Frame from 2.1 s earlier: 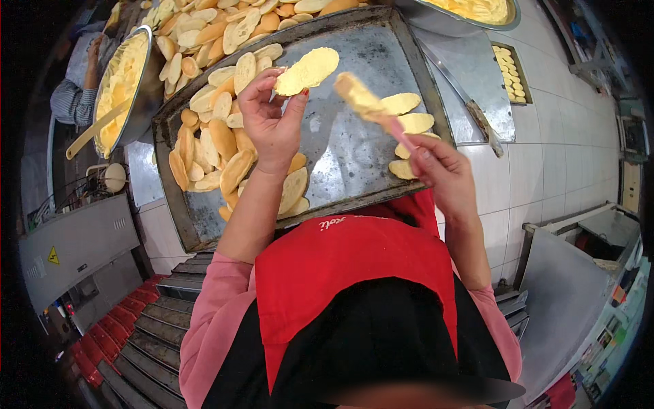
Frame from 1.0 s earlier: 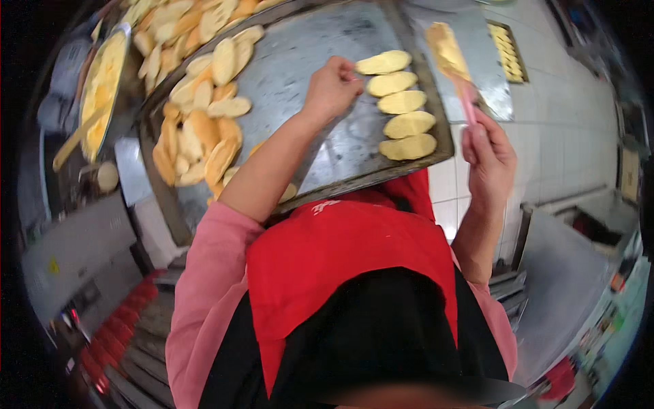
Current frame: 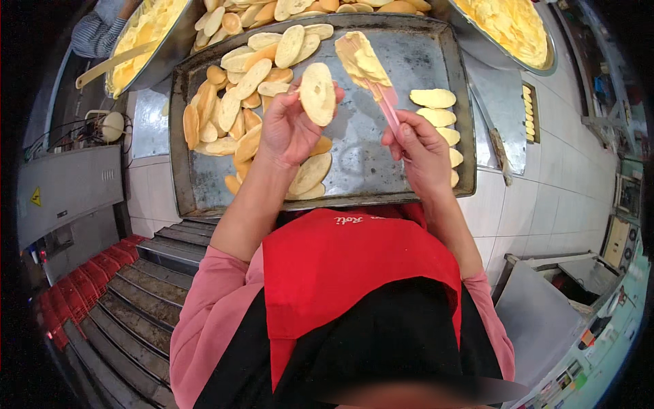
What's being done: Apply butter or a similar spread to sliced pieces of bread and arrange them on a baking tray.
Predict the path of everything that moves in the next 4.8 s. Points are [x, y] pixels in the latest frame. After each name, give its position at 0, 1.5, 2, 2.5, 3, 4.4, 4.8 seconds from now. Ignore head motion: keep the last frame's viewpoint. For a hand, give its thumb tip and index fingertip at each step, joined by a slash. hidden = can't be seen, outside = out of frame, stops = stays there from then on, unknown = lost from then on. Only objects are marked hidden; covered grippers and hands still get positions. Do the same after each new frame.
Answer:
pink spatula: [380, 90] [390, 113] [417, 77] [525, 3] [551, 34] [411, 121] [422, 105]
oval bread slice: [318, 94] [327, 74] [367, 104] [367, 94] [393, 71] [378, 70] [364, 50]
left hand: [295, 91]/[319, 73] [304, 72]/[315, 51] [327, 95]/[355, 76] [329, 88]/[347, 78] [365, 62]/[384, 59] [363, 72]/[368, 45] [344, 58]/[338, 22]
right hand: [401, 127]/[391, 112] [422, 151]/[412, 132] [454, 114]/[445, 96] [540, 26]/[535, 18] [571, 66]/[562, 59] [458, 154]/[446, 137] [454, 149]/[447, 129]

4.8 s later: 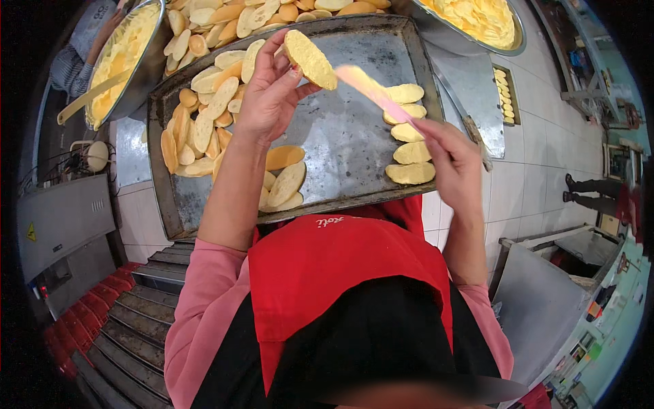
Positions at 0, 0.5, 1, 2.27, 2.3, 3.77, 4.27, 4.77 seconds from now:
pink spatula: [384, 102] [358, 89] [367, 99] [373, 117] [373, 114] [458, 98] [390, 77] [373, 71]
oval bread slice: [310, 59] [304, 66] [300, 81] [286, 80] [282, 77] [398, 74] stops
oval bread slice: [224, 96] [224, 96] [224, 96] [224, 96] [224, 96] [224, 96] [274, 84] [337, 136]
left hand: [301, 68]/[292, 34] [294, 78]/[272, 44] [284, 80]/[286, 47] [273, 77]/[278, 43] [266, 75]/[270, 41] [310, 87]/[303, 74] [270, 88]/[261, 75] [331, 110]/[345, 116]
right hand: [423, 142]/[412, 122] [399, 132]/[382, 107] [412, 138]/[395, 117] [423, 150]/[402, 131] [429, 148]/[407, 129] [473, 141]/[462, 125] [391, 120]/[389, 106] [368, 113]/[371, 94]

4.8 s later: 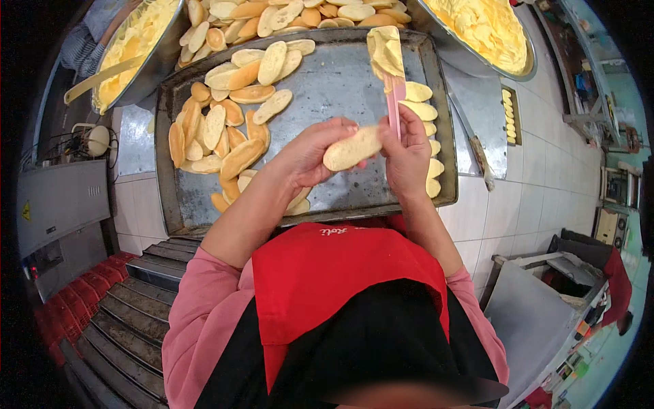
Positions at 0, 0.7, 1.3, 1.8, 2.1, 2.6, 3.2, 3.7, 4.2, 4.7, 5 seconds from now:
pink spatula: [392, 86] [366, 115] [368, 115] [373, 107] [377, 101] [392, 94] [453, 128] [492, 143] [517, 25] [511, 24] [513, 40]
oval bread slice: [353, 147] [336, 122] [315, 84] [311, 80] [325, 82] [357, 90] [387, 63] [409, 73] stops
oval bread slice: [272, 62] [272, 62] [272, 62] [272, 62] [272, 62] [272, 62] [272, 62] [274, 63] [320, 84] [314, 108] [318, 106]
left hand: [349, 121]/[360, 128] [318, 101]/[332, 89] [303, 88]/[290, 57] [301, 95]/[277, 63] [319, 100]/[289, 69] [330, 106]/[316, 76] [373, 70]/[365, 54] [310, 54]/[306, 40] [303, 91]/[309, 76] [310, 124]/[301, 104] [314, 116]/[310, 96]
right hand: [384, 127]/[388, 108] [404, 148]/[389, 132] [399, 159]/[395, 138] [394, 148]/[390, 126] [401, 143]/[393, 120] [420, 135]/[415, 114] [462, 169]/[460, 155] [495, 176]/[494, 162] [536, 49]/[531, 43] [527, 40]/[522, 39] [526, 69]/[515, 61]

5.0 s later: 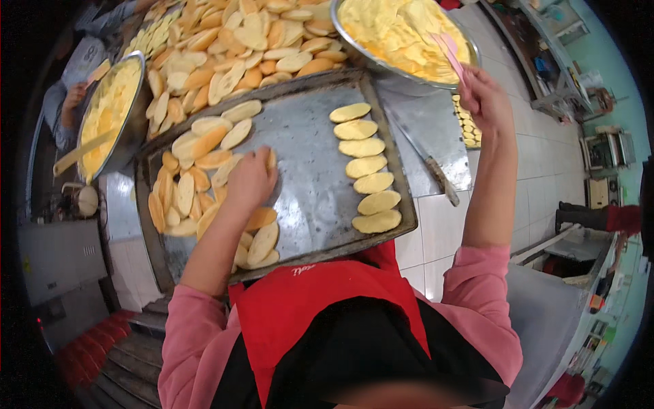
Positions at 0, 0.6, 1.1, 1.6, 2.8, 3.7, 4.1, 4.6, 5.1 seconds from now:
pink spatula: [447, 48] [347, 179] [314, 157] [299, 174] [419, 148] [363, 145] [247, 122] [245, 131] [279, 165]
oval bread slice: [270, 162] [271, 159] [253, 168] [229, 144] [313, 99] [341, 97] stops
oval bread slice: [208, 141] [208, 141] [208, 141] [208, 141] [208, 141] [208, 134] [237, 168] [225, 170] [212, 171]
left hand: [273, 169]/[267, 150] [257, 146]/[271, 128] [249, 161]/[249, 131] [227, 150]/[213, 121] [310, 107]/[297, 92] [207, 143]/[204, 129] [232, 177]/[230, 175] [219, 177]/[204, 151] [198, 166]/[207, 147]
right hand: [465, 74]/[454, 69] [379, 199]/[365, 185] [360, 186]/[346, 167] [344, 200]/[329, 187] [429, 190]/[425, 174] [388, 179]/[382, 166] [264, 161]/[266, 152] [257, 171]/[257, 157] [313, 183]/[296, 171]

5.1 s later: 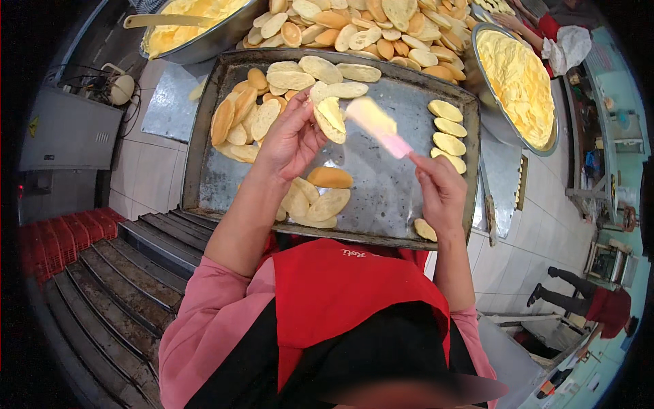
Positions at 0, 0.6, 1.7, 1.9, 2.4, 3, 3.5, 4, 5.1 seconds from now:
pink spatula: [391, 142] [376, 124] [396, 143] [410, 130] [410, 122] [392, 135] [413, 153] [405, 145] [492, 191]
oval bread slice: [328, 112] [338, 133] [338, 89] [354, 109] [358, 133] [355, 139] [349, 90] [376, 98] [413, 92]
left hand: [309, 100]/[322, 87] [319, 116]/[343, 108] [324, 98]/[311, 70] [332, 101]/[333, 79] [343, 108]/[361, 100] [342, 110]/[358, 103] [335, 100]/[321, 64] [357, 107]/[337, 72] [293, 82]/[297, 68]
right hand: [413, 173]/[408, 156] [406, 156]/[402, 139] [411, 182]/[411, 165] [420, 166]/[419, 150] [429, 155]/[427, 139] [422, 172]/[419, 155] [428, 191]/[427, 173] [420, 184]/[419, 168] [487, 221]/[490, 208]

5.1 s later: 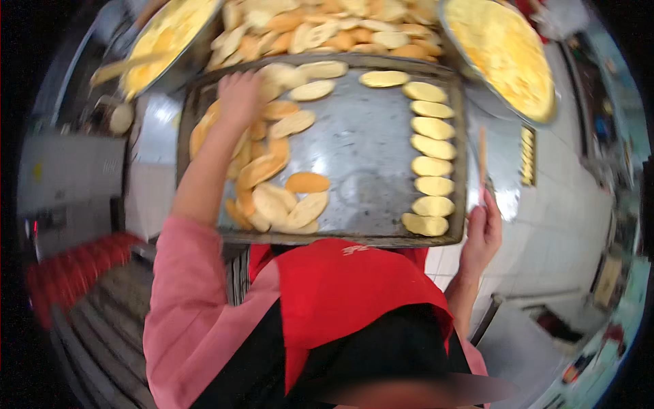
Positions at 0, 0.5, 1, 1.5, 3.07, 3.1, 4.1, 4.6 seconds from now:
pink spatula: [482, 174] [532, 65] [527, 58] [423, 121] [369, 141] [371, 140] [478, 172] [445, 149]
oval bread slice: [262, 90] [294, 132] [307, 126] [349, 123] [293, 115] [293, 112] [382, 99] [382, 99]
left hand: [259, 95]/[260, 81] [296, 115]/[300, 112] [295, 110]/[315, 100] [326, 108]/[348, 91] [290, 131]/[260, 106] [289, 131]/[259, 106] [366, 110]/[358, 87] [278, 115]/[286, 98]
right hand: [480, 209]/[483, 193] [548, 86]/[543, 83] [541, 76]/[535, 75] [434, 161]/[428, 143] [395, 177]/[390, 159] [395, 178]/[389, 161] [479, 207]/[476, 190] [455, 186]/[448, 170]

